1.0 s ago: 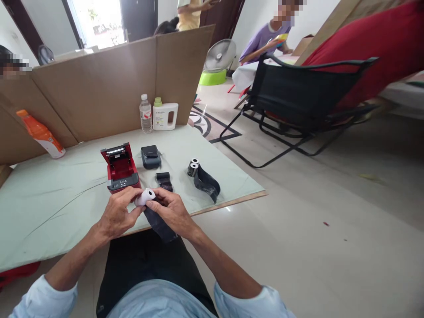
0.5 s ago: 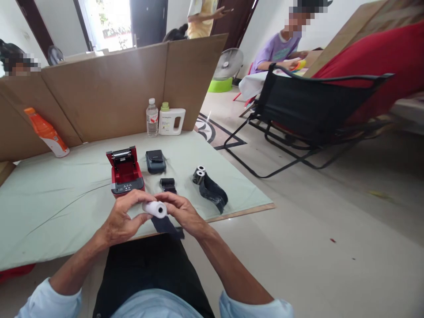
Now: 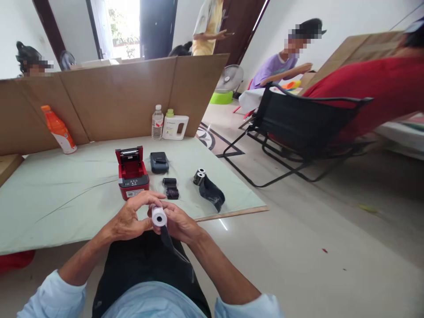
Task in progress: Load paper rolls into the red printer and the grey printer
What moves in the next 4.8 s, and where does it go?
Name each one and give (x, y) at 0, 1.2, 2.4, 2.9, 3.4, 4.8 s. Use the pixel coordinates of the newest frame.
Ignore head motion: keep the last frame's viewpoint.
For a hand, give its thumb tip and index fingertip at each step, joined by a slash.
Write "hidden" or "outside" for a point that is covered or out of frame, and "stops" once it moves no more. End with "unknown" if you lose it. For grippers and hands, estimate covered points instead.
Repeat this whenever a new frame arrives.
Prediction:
white paper roll with dark tail: (158, 216) (147, 196) (133, 176) (133, 180) (133, 183) hidden
left hand: (158, 220)/(162, 209) (137, 199)/(145, 197) (125, 177)/(130, 175) (124, 177)/(128, 175) (119, 162)/(121, 153) (125, 195)/(127, 179)
right hand: (165, 210)/(153, 211) (149, 193)/(150, 195) (140, 187)/(141, 182) (141, 192)/(141, 187) (139, 197)/(137, 193) (140, 198)/(139, 172)

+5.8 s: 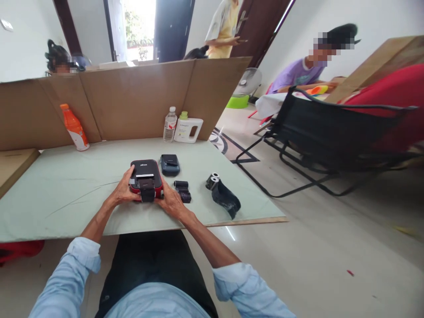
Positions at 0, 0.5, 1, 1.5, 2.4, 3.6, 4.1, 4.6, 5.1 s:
red and black printer: (146, 179) (118, 171) (108, 172) stops
left hand: (142, 198)/(135, 165) (119, 188)/(107, 159) (103, 185)/(97, 168) (142, 192)/(149, 185) (169, 172)/(168, 147) (170, 172)/(167, 149) (170, 173)/(167, 150) (169, 173)/(168, 150) (167, 175)/(166, 149)
right hand: (153, 198)/(157, 173) (127, 189)/(130, 164) (126, 192)/(123, 175) (172, 188)/(171, 180) (173, 188)/(173, 179) (172, 188)/(171, 181) (172, 189)/(171, 183) (173, 190)/(171, 182) (180, 186)/(178, 181)

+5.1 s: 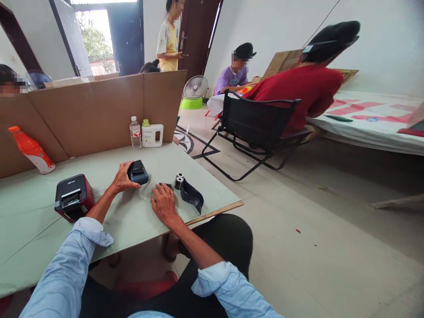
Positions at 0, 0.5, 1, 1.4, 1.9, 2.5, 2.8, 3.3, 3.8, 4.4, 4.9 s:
small grey printer: (138, 173) (135, 185) (127, 195) stops
left hand: (140, 187)/(134, 162) (136, 202)/(131, 172) (128, 215)/(119, 185) (114, 200)/(104, 186) (117, 204)/(122, 193) (119, 205)/(122, 196) (116, 203)/(122, 197) (116, 199)/(118, 196) (117, 198)/(120, 188) stops
right hand: (153, 196)/(150, 191) (138, 184)/(138, 176) (131, 201)/(131, 187) (132, 217)/(136, 187) (132, 216)/(135, 188) (132, 215)/(136, 188) (132, 214)/(134, 188) (128, 212)/(131, 190) stops

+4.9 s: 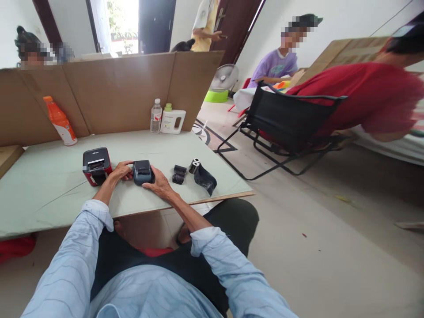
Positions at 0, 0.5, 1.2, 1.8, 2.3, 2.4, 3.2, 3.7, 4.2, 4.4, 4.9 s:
small grey printer: (143, 172) (142, 174) (143, 173) (143, 173) (142, 174) (142, 174) (136, 181) stops
thin, nearly used paper roll: hidden hidden hidden hidden (137, 170) (137, 170) (137, 170) (130, 173) stops
left hand: (132, 172)/(134, 163) (134, 171)/(134, 163) (134, 172)/(135, 164) (133, 172)/(134, 162) (134, 165)/(134, 163) (134, 165)/(135, 165) (134, 185)/(132, 171) (132, 173)/(132, 176) (131, 169)/(130, 175) (132, 175)/(132, 175) (133, 175)/(132, 178)
right hand: (143, 185)/(147, 164) (143, 185)/(147, 164) (144, 185)/(148, 165) (143, 185)/(148, 165) (143, 186)/(147, 166) (143, 185)/(147, 166) (140, 185)/(140, 173) (141, 179)/(141, 174) (141, 174)/(140, 173) (141, 173)/(141, 174) (139, 172)/(141, 176)

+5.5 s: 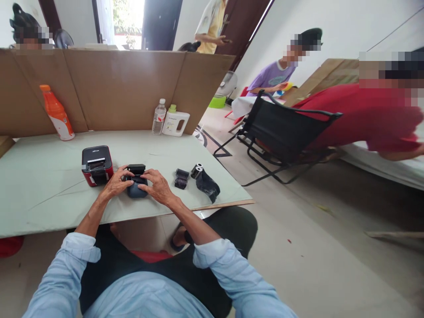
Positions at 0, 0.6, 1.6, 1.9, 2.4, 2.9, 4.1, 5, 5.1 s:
small black paper roll: (182, 174) (182, 174) (182, 174) (182, 171) (181, 167) (177, 165) (162, 181) (140, 173) (142, 173)
thin, nearly used paper roll: (136, 178) (135, 176) (138, 167) (158, 170) (176, 173) (174, 168) (173, 175) stops
left hand: (132, 183)/(134, 177) (131, 178)/(131, 165) (136, 173)/(135, 172) (148, 172)/(154, 171) (163, 169)/(171, 171) (164, 165)/(171, 168) (157, 186)/(165, 179) (132, 176)/(137, 171) (132, 176)/(138, 172)
right hand: (138, 186)/(137, 179) (139, 179)/(136, 177) (141, 164)/(137, 165) (172, 166)/(168, 170) (179, 171)/(181, 168) (175, 169)/(179, 164) (170, 182)/(164, 180) (147, 175)/(139, 174) (147, 175)/(140, 174)

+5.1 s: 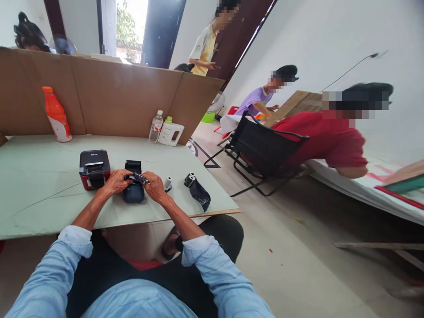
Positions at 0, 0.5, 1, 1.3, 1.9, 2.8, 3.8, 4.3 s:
small grey printer: (134, 187) (134, 187) (134, 187) (133, 185) (133, 187) (134, 186) (142, 169) (165, 162)
left hand: (129, 181)/(135, 177) (125, 182)/(134, 179) (123, 179)/(130, 172) (125, 173)/(126, 157) (126, 189)/(130, 178) (129, 203)/(131, 180) (137, 183)/(138, 158) (159, 173)/(162, 151)
right hand: (143, 181)/(136, 179) (140, 181)/(135, 179) (136, 187)/(132, 186) (136, 193)/(132, 190) (137, 195)/(132, 191) (134, 202)/(137, 180) (143, 196)/(148, 181) (144, 197)/(145, 191)

